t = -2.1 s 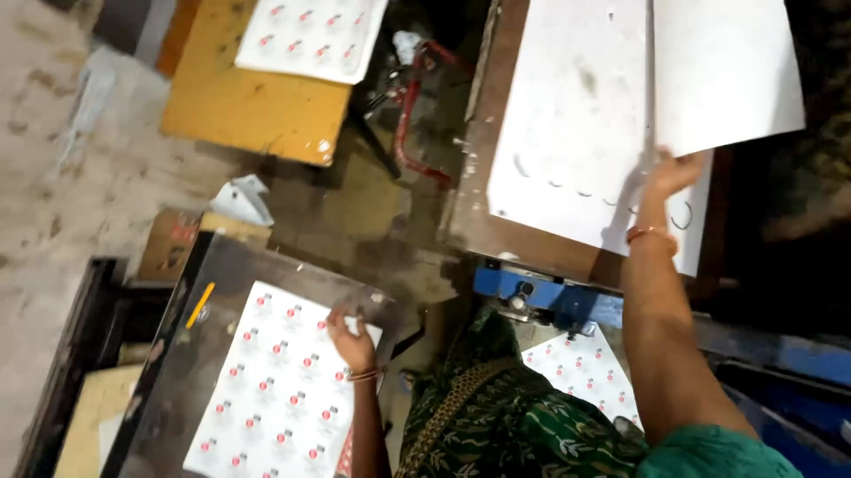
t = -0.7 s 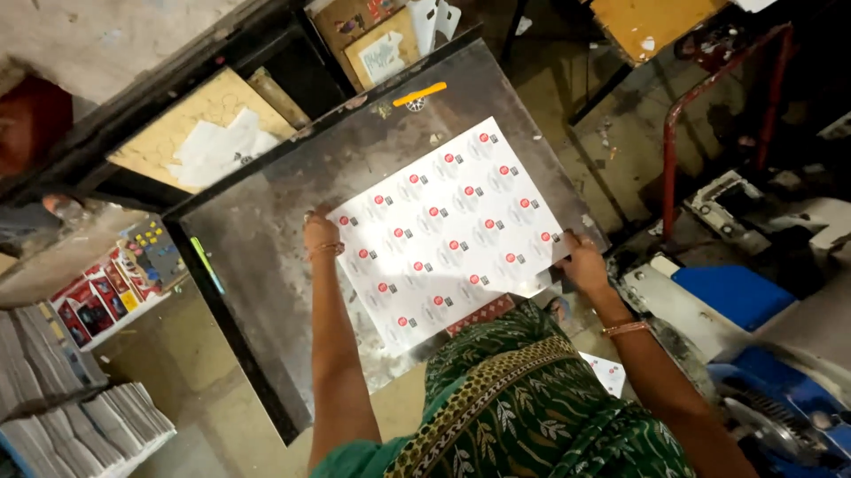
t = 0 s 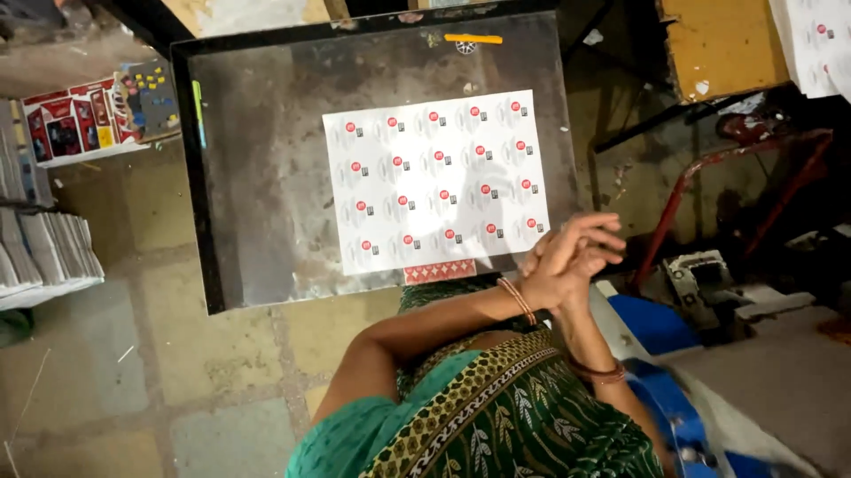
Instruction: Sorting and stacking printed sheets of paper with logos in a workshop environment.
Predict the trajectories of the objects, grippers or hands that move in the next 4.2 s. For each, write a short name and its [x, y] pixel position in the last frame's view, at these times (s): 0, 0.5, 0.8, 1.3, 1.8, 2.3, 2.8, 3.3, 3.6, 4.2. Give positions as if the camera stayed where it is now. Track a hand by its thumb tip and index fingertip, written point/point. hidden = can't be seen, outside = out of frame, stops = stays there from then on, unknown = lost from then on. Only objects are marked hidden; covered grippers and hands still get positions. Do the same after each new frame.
white sheet with red logos: hidden hidden outside hidden hidden hidden outside [529, 205] [433, 206] [444, 210]
left hand: [603, 257]/[613, 216] [627, 238]/[649, 168] [633, 295]/[683, 245] [632, 294]/[614, 228] [695, 283]/[660, 312] [754, 371]/[740, 385] [613, 287]/[613, 280] [453, 194]/[444, 188] [360, 190]/[359, 181] [360, 139]/[364, 127]
right hand: [560, 242]/[544, 250] [623, 317]/[621, 235] [623, 291]/[646, 244] [583, 255]/[608, 224] [615, 322]/[614, 316] [753, 442]/[770, 427] outside [558, 291]/[566, 264] [525, 289]/[537, 257] [553, 289]/[577, 263]

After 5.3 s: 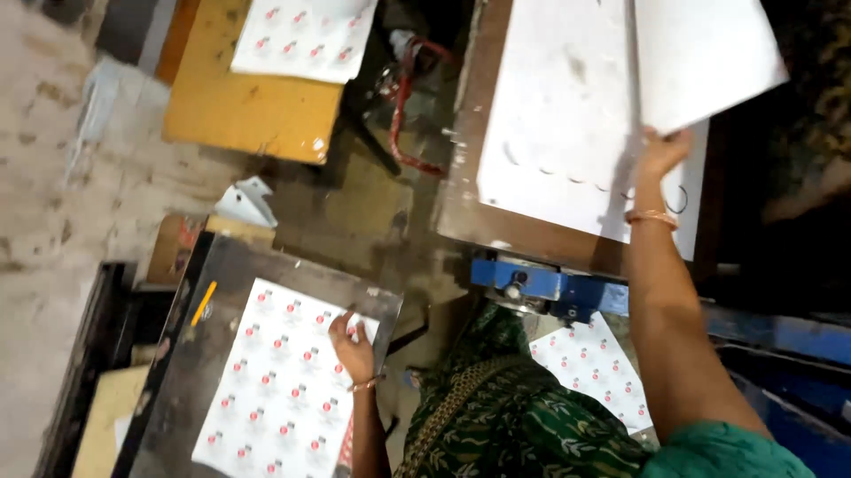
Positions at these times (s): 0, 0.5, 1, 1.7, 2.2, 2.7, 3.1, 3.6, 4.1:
white sheet with red logos: [705, 60] [332, 288] [255, 413] [265, 398] [281, 375] [281, 375] hidden hidden hidden
white sheet with red logos: hidden [471, 119] [471, 119] [471, 119] [471, 119] [466, 174] [248, 388] [257, 403] [273, 379]
left hand: [361, 322]/[352, 312] [287, 357]/[283, 352] [219, 459]/[192, 468] [262, 395]/[239, 393] [348, 311]/[335, 299] [401, 298]/[381, 285] [240, 426]/[227, 429] [207, 441]/[189, 437] [237, 399]/[217, 398]
right hand: [644, 130]/[674, 122] [348, 364]/[325, 347] [369, 362]/[336, 331] [398, 337]/[387, 310] [711, 146]/[834, 113] [441, 238]/[434, 222] [348, 370]/[323, 352] [374, 332]/[349, 307] [388, 338]/[375, 310]

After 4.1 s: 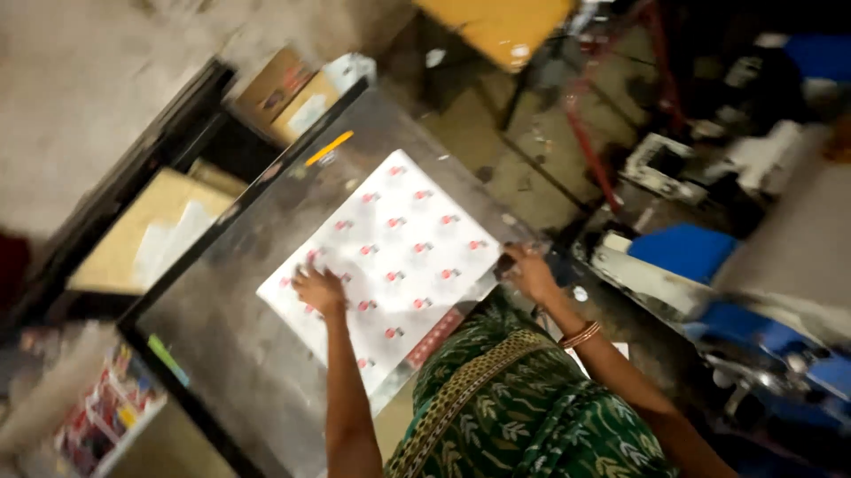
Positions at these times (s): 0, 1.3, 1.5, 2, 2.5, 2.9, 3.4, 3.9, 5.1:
white sheet with red logos: [382, 266] [342, 288] hidden hidden hidden hidden hidden hidden hidden
white sheet with red logos: hidden [541, 171] [399, 253] [368, 276] [373, 263] [396, 260] [396, 260] [396, 260] hidden
white sheet with red logos: hidden hidden hidden hidden hidden hidden [822, 123] [738, 158] [383, 260]
left hand: [328, 270]/[311, 260] [428, 243]/[421, 250] [327, 300]/[318, 299] [266, 297]/[249, 283] [322, 263]/[305, 253] [470, 234]/[464, 218] [522, 234]/[518, 218] [497, 198]/[488, 184] [292, 305]/[279, 295]
right hand: [506, 278]/[506, 247] [504, 278]/[490, 251] [482, 289]/[467, 259] [489, 268]/[484, 229] [502, 270]/[503, 241] [822, 218]/outside [764, 152]/[775, 141] [675, 130]/[701, 97] [449, 267]/[440, 240]

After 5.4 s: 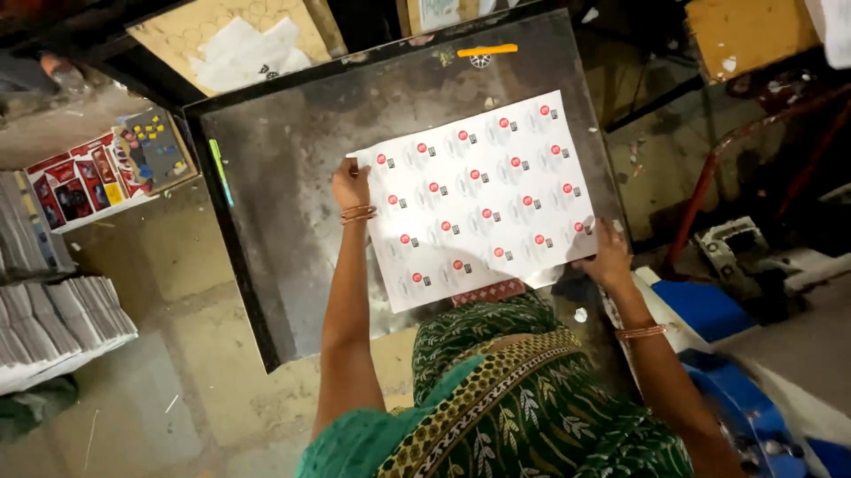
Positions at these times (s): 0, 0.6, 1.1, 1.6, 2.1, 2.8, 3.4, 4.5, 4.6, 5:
white sheet with red logos: hidden hidden outside hidden hidden outside [648, 243] [483, 229] [471, 218] [501, 210]
left hand: [367, 167]/[358, 164] [366, 156]/[367, 140] [488, 192]/[480, 174] [697, 216]/[699, 193] [709, 239]/[714, 247] [632, 245]/[634, 242] [511, 208]/[509, 209] [388, 170]/[379, 152] [430, 182]/[422, 165] [573, 226]/[579, 210]
right hand: [573, 263]/[595, 217] [585, 261]/[606, 229] [552, 251]/[553, 234] [669, 270]/[644, 209] outside outside [601, 296]/[601, 265] [585, 284]/[609, 254] [600, 289]/[620, 266] outside

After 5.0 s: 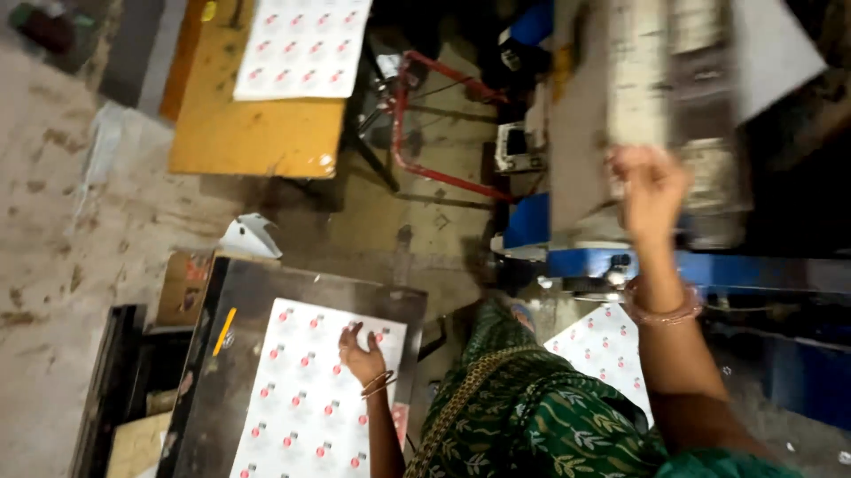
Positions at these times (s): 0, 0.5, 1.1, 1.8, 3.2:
white sheet with red logos: [771, 53] [511, 95] [324, 402] [334, 427] [293, 444]
left hand: [373, 333]/[359, 324] [424, 290]/[416, 284] [288, 461]/[282, 470] outside/[242, 476] [250, 424]/[285, 434]
right hand: [616, 160]/[614, 163] [471, 204]/[480, 189] [398, 347]/[386, 332] [411, 345]/[394, 320] [309, 447]/[298, 438]

